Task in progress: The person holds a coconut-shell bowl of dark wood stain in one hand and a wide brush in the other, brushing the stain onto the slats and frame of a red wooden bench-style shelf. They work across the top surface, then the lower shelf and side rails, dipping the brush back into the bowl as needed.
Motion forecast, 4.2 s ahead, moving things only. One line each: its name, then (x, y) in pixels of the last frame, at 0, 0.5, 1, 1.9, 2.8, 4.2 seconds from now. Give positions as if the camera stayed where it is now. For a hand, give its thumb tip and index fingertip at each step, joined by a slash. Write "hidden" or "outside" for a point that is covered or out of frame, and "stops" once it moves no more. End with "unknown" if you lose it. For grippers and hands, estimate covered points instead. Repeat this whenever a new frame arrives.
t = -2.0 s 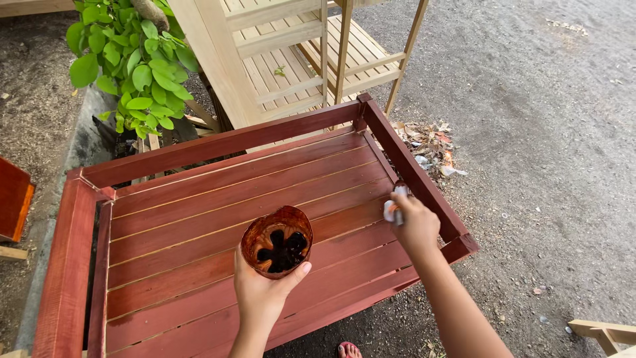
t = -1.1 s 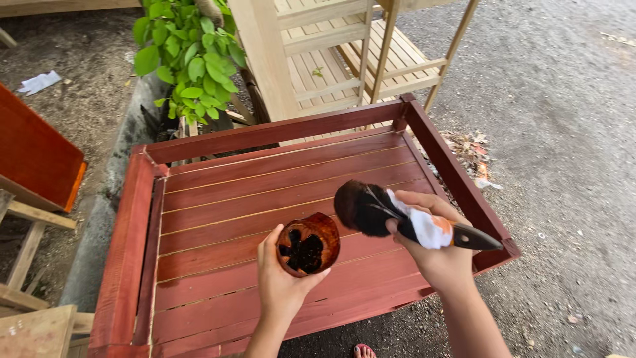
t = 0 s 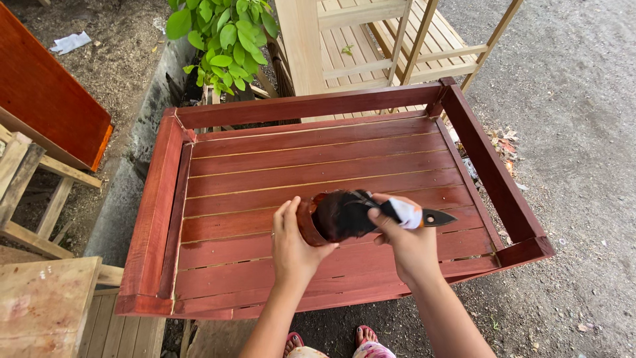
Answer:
round brown stain bowl: (320, 220) (283, 219) (248, 215) (217, 215) (151, 292) (121, 314)
wide cloth-wrapped paintbrush: (388, 214) (397, 235) (412, 215) (427, 219) (234, 217) (177, 201)
left hand: (335, 242)/(295, 197) (303, 239)/(255, 208) (274, 230)/(223, 208) (248, 227)/(199, 212) (193, 285)/(135, 296) (164, 305)/(95, 318)
right hand: (373, 213)/(377, 197) (392, 234)/(398, 222) (400, 216)/(407, 204) (413, 221)/(417, 208) (233, 222)/(232, 207) (168, 202)/(170, 197)

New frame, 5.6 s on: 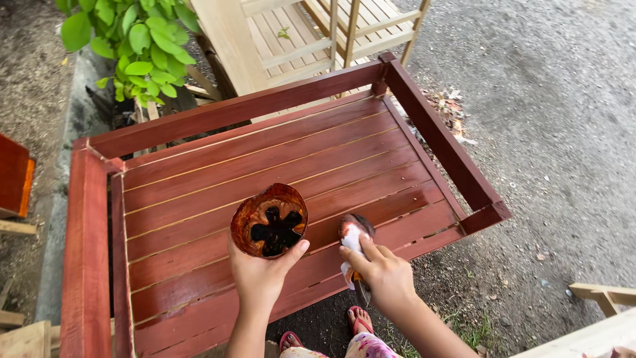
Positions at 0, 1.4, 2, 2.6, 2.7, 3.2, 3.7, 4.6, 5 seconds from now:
round brown stain bowl: (269, 222) (313, 228) (291, 219) (209, 278) (177, 311) outside outside (175, 349) (199, 305)
wide cloth-wrapped paintbrush: (353, 249) (428, 206) (433, 222) (322, 245) (288, 250) (137, 295) (230, 257) (204, 336) (281, 257)
left hand: (303, 241)/(266, 216) (348, 244)/(320, 225) (329, 237)/(295, 214) (256, 282)/(215, 269) (229, 309)/(181, 296) outside outside (207, 351)/(107, 357) (234, 316)/(149, 305)
right hand: (366, 271)/(350, 249) (424, 221)/(419, 206) (422, 225)/(425, 211) (326, 260)/(310, 241) (293, 270)/(277, 250) (126, 305)/(114, 289) (221, 266)/(219, 251) (205, 357)/(165, 348) (272, 270)/(265, 245)

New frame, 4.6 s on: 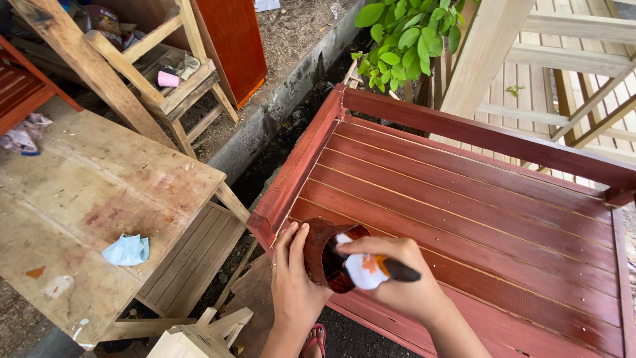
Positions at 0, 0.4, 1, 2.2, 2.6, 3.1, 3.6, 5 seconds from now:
round brown stain bowl: (331, 256) (353, 244) (382, 245) (417, 246) (463, 279) (500, 290) (553, 334) (336, 262)
wide cloth-wrapped paintbrush: (366, 264) (443, 262) outside (439, 339) outside outside outside (427, 285)
left hand: (340, 276)/(304, 225) (365, 272)/(330, 217) (391, 273)/(359, 218) (429, 277)/(403, 216) (465, 313)/(451, 240) (507, 328)/(491, 252) outside/(542, 285) (362, 291)/(317, 247)
right hand: (355, 277)/(342, 249) (428, 266)/(436, 245) outside/(575, 356) outside/(436, 327) outside outside outside (410, 284)/(413, 272)

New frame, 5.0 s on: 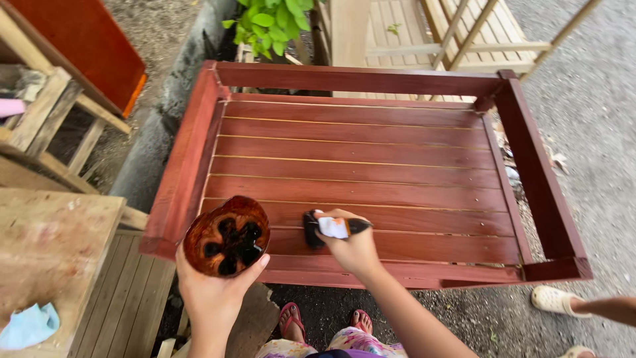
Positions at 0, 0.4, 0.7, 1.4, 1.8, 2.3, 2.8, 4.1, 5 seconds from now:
round brown stain bowl: (228, 239) (189, 285) (242, 264) (201, 270) (214, 250) (181, 272) (144, 291) (105, 267) (231, 218)
wide cloth-wrapped paintbrush: (332, 227) (271, 223) (428, 236) (243, 207) (376, 224) (269, 221) (278, 235) (201, 225) (424, 241)
left hand: (263, 256)/(204, 231) (235, 293)/(170, 281) (278, 279)/(220, 262) (243, 278)/(180, 265) (250, 261)/(191, 247) (224, 276)/(161, 271) (188, 291)/(121, 293) (150, 271)/(71, 268) (269, 231)/(202, 216)
right hand: (317, 231)/(317, 220) (257, 230)/(258, 212) (420, 240)/(420, 224) (234, 209)/(235, 196) (367, 228)/(368, 215) (260, 226)/(262, 214) (271, 242)/(267, 225) (193, 226)/(195, 219) (415, 246)/(416, 231)

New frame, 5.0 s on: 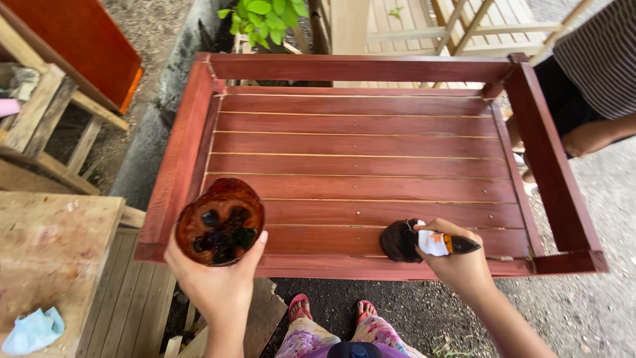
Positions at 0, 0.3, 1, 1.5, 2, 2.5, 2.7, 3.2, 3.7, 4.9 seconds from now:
round brown stain bowl: (220, 223) (325, 218) (382, 222) (301, 200) (336, 219) (390, 241) (392, 233) (381, 207) (395, 225) (418, 237)
wide cloth-wrapped paintbrush: (426, 242) (480, 251) (515, 266) (376, 255) (467, 261) (423, 275) (463, 275) (498, 308) (537, 330) (578, 325)
left hand: (260, 235)/(187, 222) (352, 242)/(297, 202) (401, 254)/(358, 197) (333, 229)/(285, 191) (349, 241)/(306, 180) (395, 258)/(372, 194) (398, 259)/(376, 192) (389, 236)/(356, 178) (404, 255)/(374, 192) (426, 272)/(398, 201)
right hand: (417, 247)/(418, 231) (469, 255)/(476, 238) (497, 280)/(497, 257) (365, 263)/(369, 241) (435, 258)/(453, 232) (399, 276)/(396, 244) (432, 271)/(439, 244) (486, 299)/(496, 287) (519, 315)/(538, 308) (562, 338)/(560, 313)

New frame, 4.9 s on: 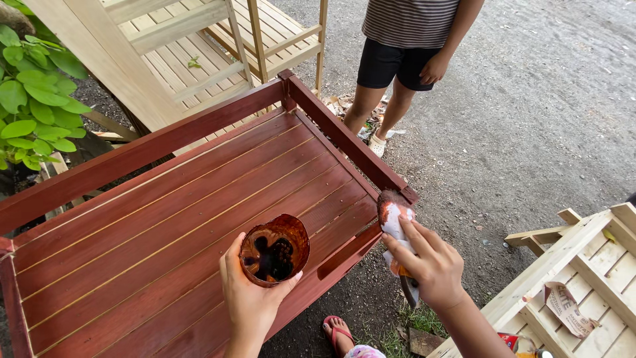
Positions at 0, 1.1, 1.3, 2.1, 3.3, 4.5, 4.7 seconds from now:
round brown stain bowl: (274, 251) (224, 255) (190, 275) outside (160, 322) outside outside
wide cloth-wrapped paintbrush: (397, 237) (355, 272) (322, 278) (293, 261) (300, 250) (272, 306) (205, 345)
left hand: (297, 272)/(241, 234) (255, 270)/(191, 247) (228, 282)/(155, 273) outside (203, 313)/(120, 338) (197, 343)/outside outside
right hand: (396, 252)/(385, 236) (340, 275)/(343, 262) (309, 282)/(312, 269) (286, 272)/(282, 257) (297, 261)/(290, 249) (285, 321)/(259, 308) (224, 357)/(193, 349)

